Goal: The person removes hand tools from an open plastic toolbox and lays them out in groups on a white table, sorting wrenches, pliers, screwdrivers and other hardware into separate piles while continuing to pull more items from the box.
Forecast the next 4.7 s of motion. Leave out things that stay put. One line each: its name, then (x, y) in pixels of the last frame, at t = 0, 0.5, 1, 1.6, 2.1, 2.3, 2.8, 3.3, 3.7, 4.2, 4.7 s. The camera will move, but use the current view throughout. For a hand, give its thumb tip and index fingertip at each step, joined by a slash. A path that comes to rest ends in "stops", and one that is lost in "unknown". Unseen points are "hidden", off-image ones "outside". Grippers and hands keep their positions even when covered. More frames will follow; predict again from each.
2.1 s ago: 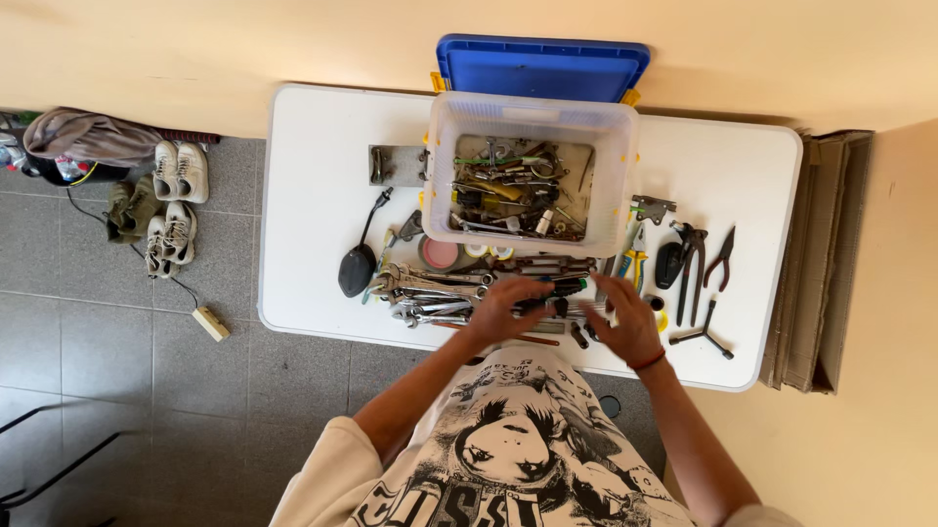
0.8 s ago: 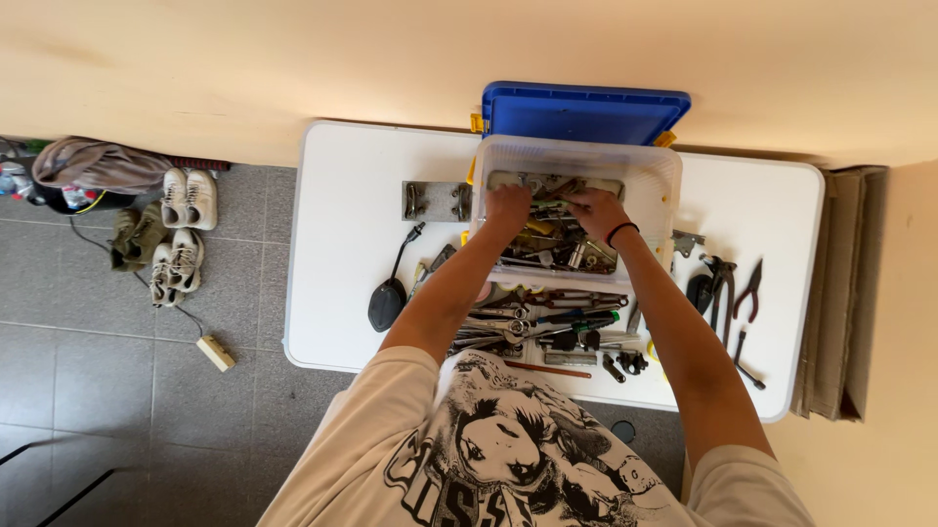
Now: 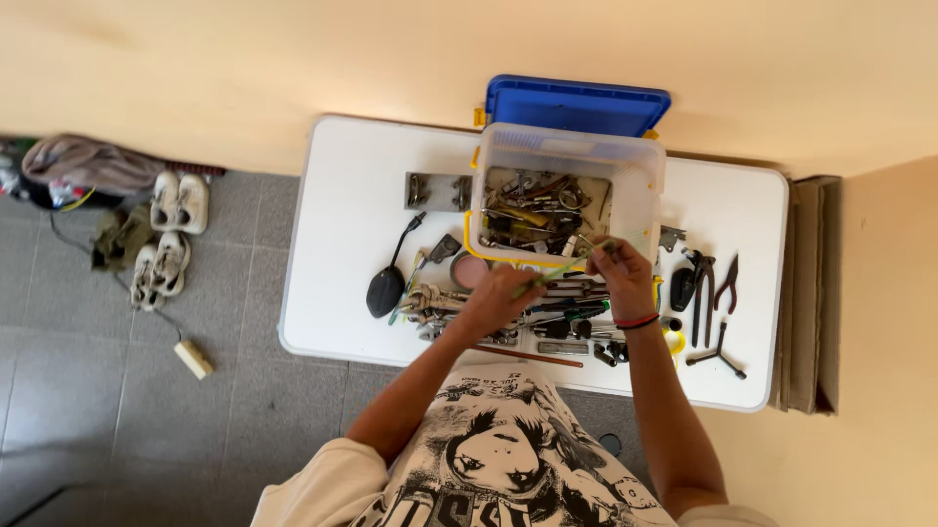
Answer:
green toothbrush: (564, 269) (543, 346) (489, 337) (377, 282) (373, 271) stops
small steel wrench: hidden hidden hidden hidden hidden hidden hidden (548, 195) (544, 193) (558, 191) (516, 289)
left hand: (544, 292)/(542, 281) (531, 386)/(531, 375) (483, 390)/(478, 367) (362, 302)/(359, 298) (356, 290)/(356, 282) (352, 286)/(348, 273) (487, 225)/(489, 211) (525, 203)/(523, 192) (517, 191)/(517, 189) (536, 188)/(535, 179) (499, 298)/(501, 284)
right hand: (598, 251)/(593, 244) (551, 342)/(547, 325) (487, 349)/(498, 307) (368, 295)/(378, 271) (355, 286)/(366, 263) (374, 276)/(376, 259) (544, 220)/(550, 203) (561, 198)/(570, 183) (558, 196)/(564, 184) (577, 207)/(583, 183) (536, 299)/(535, 278)

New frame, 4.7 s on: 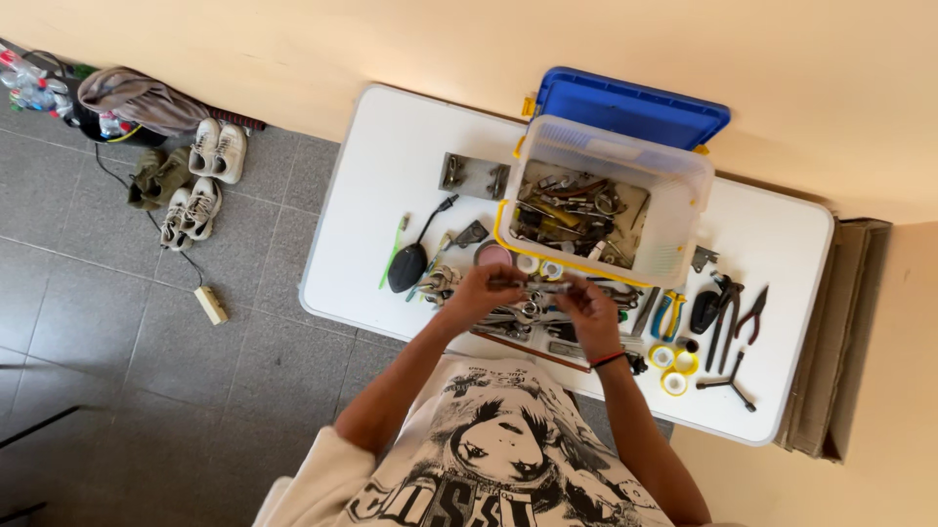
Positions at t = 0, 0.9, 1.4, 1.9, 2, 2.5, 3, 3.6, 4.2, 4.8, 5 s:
small steel wrench: (539, 285) (472, 318) (477, 317) hidden hidden hidden hidden hidden hidden hidden hidden
metal U-bolt clamp: hidden hidden hidden (606, 184) (606, 184) (595, 180) (598, 181) (607, 197) (508, 264) (435, 278) (410, 246)
left hand: (521, 291)/(526, 278) (455, 306)/(461, 303) (459, 308)/(464, 306) (545, 249)/(544, 244) (570, 216)/(573, 205) (569, 189)/(571, 178) (586, 194)/(586, 174) (599, 207)/(615, 183) (487, 281)/(491, 250) (413, 290)/(414, 269) (385, 252)/(382, 233)
right hand: (557, 298)/(560, 278) (489, 320)/(494, 308) (495, 324)/(501, 311) (586, 237)/(594, 222) (604, 216)/(603, 201) (606, 185)/(611, 172) (607, 190)/(616, 187) (623, 193)/(614, 199) (518, 280)/(522, 258) (434, 287)/(445, 264) (409, 261)/(426, 244)

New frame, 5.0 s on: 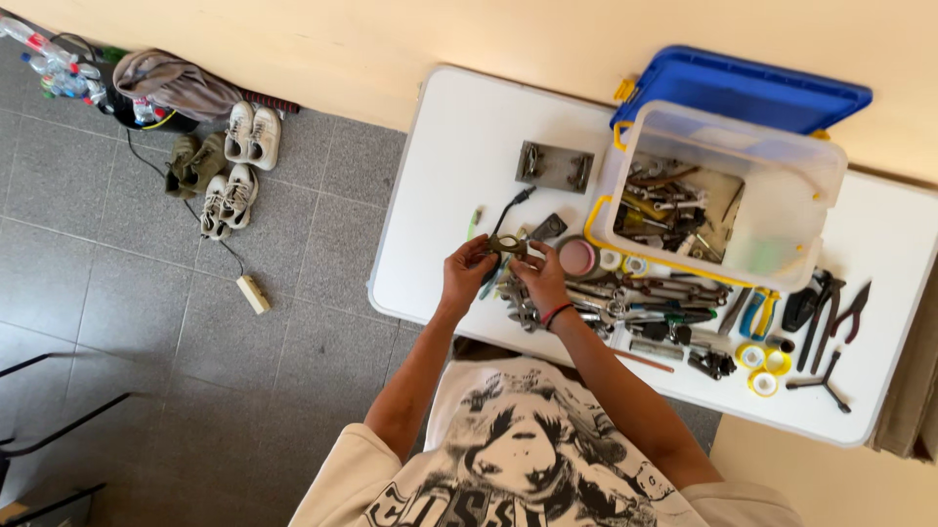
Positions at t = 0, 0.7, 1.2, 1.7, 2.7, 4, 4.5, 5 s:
metal U-bolt clamp: (507, 246) (481, 187) stops
bent copper pipe: (671, 176) (671, 176) (671, 176) (671, 176) (668, 177) (552, 302) (469, 279) (430, 255)
left hand: (494, 256)/(488, 235) (467, 191)/(465, 175) (478, 189)/(472, 170) (693, 192)/(696, 188) (694, 178)/(702, 181) (552, 344)/(558, 337) (460, 322)/(464, 312) (424, 278)/(416, 267)
right hand: (515, 264)/(529, 246) (470, 210)/(502, 177) (499, 227)/(502, 198) (727, 196)/(729, 183) (725, 174)/(721, 160) (606, 307)/(615, 288) (472, 314)/(472, 280) (426, 297)/(423, 262)

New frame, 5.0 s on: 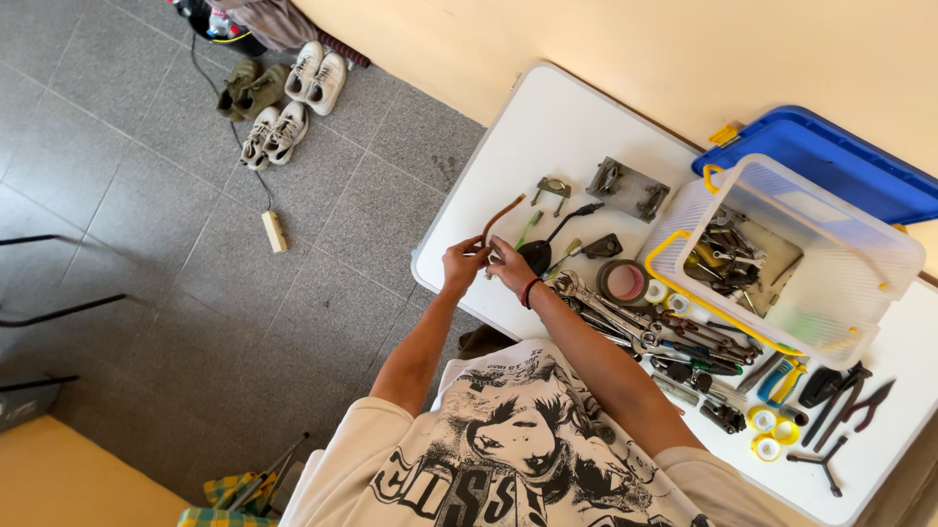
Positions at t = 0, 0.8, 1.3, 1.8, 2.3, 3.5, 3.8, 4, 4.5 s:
chrome socket wrench: hidden hidden hidden (743, 254) (744, 255) (827, 282) (806, 352) (761, 391) (714, 446)
left hand: (488, 249)/(482, 237) (690, 260)/(698, 244) (732, 267)/(738, 262) (723, 283)/(718, 265) (721, 283)/(720, 263) (823, 303)/(843, 275) (798, 364)/(827, 339) (759, 408)/(792, 386) (693, 463)/(727, 437)
right hand: (485, 268)/(488, 234) (750, 277)/(758, 253) (760, 293)/(756, 275) (769, 295)/(748, 287) (773, 286)/(761, 283) (848, 301)/(867, 280) (823, 375)/(861, 360) (789, 416)/(823, 406) (728, 454)/(747, 452)

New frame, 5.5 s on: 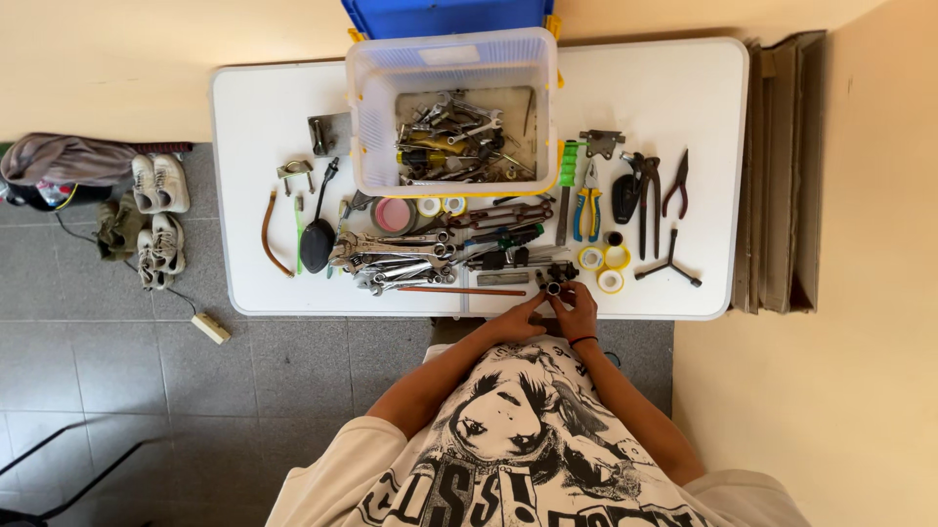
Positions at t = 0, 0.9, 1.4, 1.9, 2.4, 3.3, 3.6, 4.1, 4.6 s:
slim silver wrench: hidden hidden hidden hidden (449, 121) (414, 149) (395, 216) (379, 280) (364, 260)
left hand: (545, 331)/(547, 286) (416, 152)/(420, 138) (431, 124)/(435, 120) (425, 128)/(425, 122) (425, 138)/(427, 129) (390, 159)/(391, 146) (360, 224)/(361, 207) (361, 282)/(361, 270) (345, 267)/(344, 260)
right hand: (550, 296)/(563, 286) (457, 135)/(458, 118) (470, 124)/(460, 113) (463, 126)/(466, 121) (484, 134)/(465, 114) (442, 152)/(442, 144) (418, 228)/(421, 208) (400, 291)/(399, 272) (387, 270)/(382, 259)

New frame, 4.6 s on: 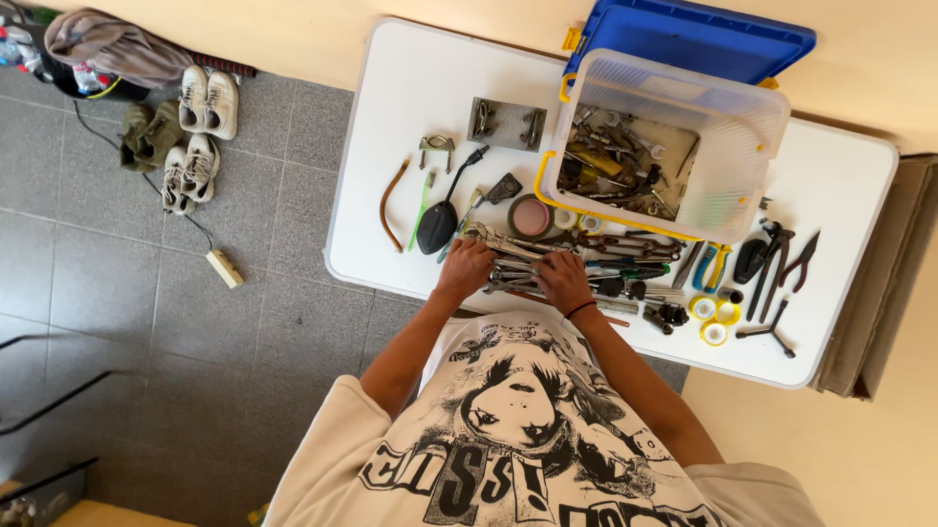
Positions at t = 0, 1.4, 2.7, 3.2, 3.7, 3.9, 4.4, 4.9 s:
silver open-end wrench: hidden hidden (671, 140) (588, 214) (497, 269) (497, 272) (501, 270) hidden
left hand: (493, 266)/(493, 258) (631, 186)/(641, 169) (646, 146)/(643, 135) (563, 216)/(563, 196) (480, 269)/(477, 257) (477, 278)/(476, 264) (487, 279)/(485, 263) (579, 226)/(581, 216)
right hand: (535, 280)/(536, 268) (668, 167)/(672, 152) (690, 150)/(694, 138) (614, 239)/(619, 219) (521, 281)/(523, 269) (519, 284)/(519, 275) (523, 280)/(522, 271) (615, 216)/(622, 207)

